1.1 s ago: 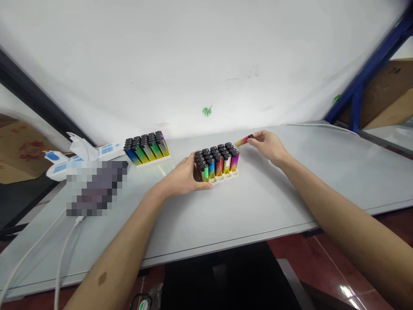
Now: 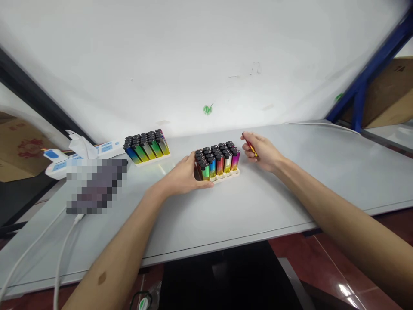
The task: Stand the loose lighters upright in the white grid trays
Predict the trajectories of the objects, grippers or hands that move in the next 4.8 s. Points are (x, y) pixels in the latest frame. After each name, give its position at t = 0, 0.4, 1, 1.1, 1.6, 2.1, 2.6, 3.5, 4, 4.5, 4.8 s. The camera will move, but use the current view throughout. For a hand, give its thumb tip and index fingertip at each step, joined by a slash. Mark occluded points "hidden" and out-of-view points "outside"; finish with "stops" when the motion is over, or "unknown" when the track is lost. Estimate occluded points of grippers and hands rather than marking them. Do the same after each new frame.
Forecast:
red and gold lighter: (252, 149) (252, 144) (249, 145) (250, 145) (246, 143) (222, 163) (214, 171) (179, 163) (166, 157) stops
white grid tray of colorful lighters: (217, 164) (217, 164) (217, 164) (217, 164) (217, 164) (217, 164) (217, 164) (184, 156) (173, 153) stops
left hand: (214, 185)/(205, 156) (214, 185)/(205, 156) (214, 185)/(205, 156) (214, 185)/(205, 156) (214, 185)/(205, 156) (215, 185)/(205, 154) (216, 184)/(198, 143) (185, 171)/(170, 153) (172, 166)/(152, 160) (176, 169)/(159, 164) (175, 168)/(160, 163)
right hand: (243, 132)/(245, 141) (248, 132)/(255, 147) (245, 136)/(252, 150) (246, 136)/(253, 150) (240, 133)/(245, 142) (219, 161)/(223, 150) (212, 170)/(212, 163) (233, 153)/(233, 150) (234, 152)/(233, 154) (238, 152)/(238, 149) (238, 151)/(238, 149)

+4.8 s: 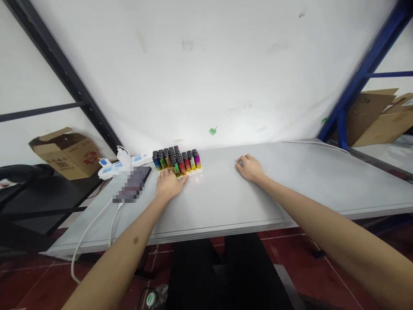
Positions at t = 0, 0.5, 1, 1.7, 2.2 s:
right hand: (238, 164)/(238, 162) (239, 164)/(239, 162) (230, 165)/(238, 154) stops

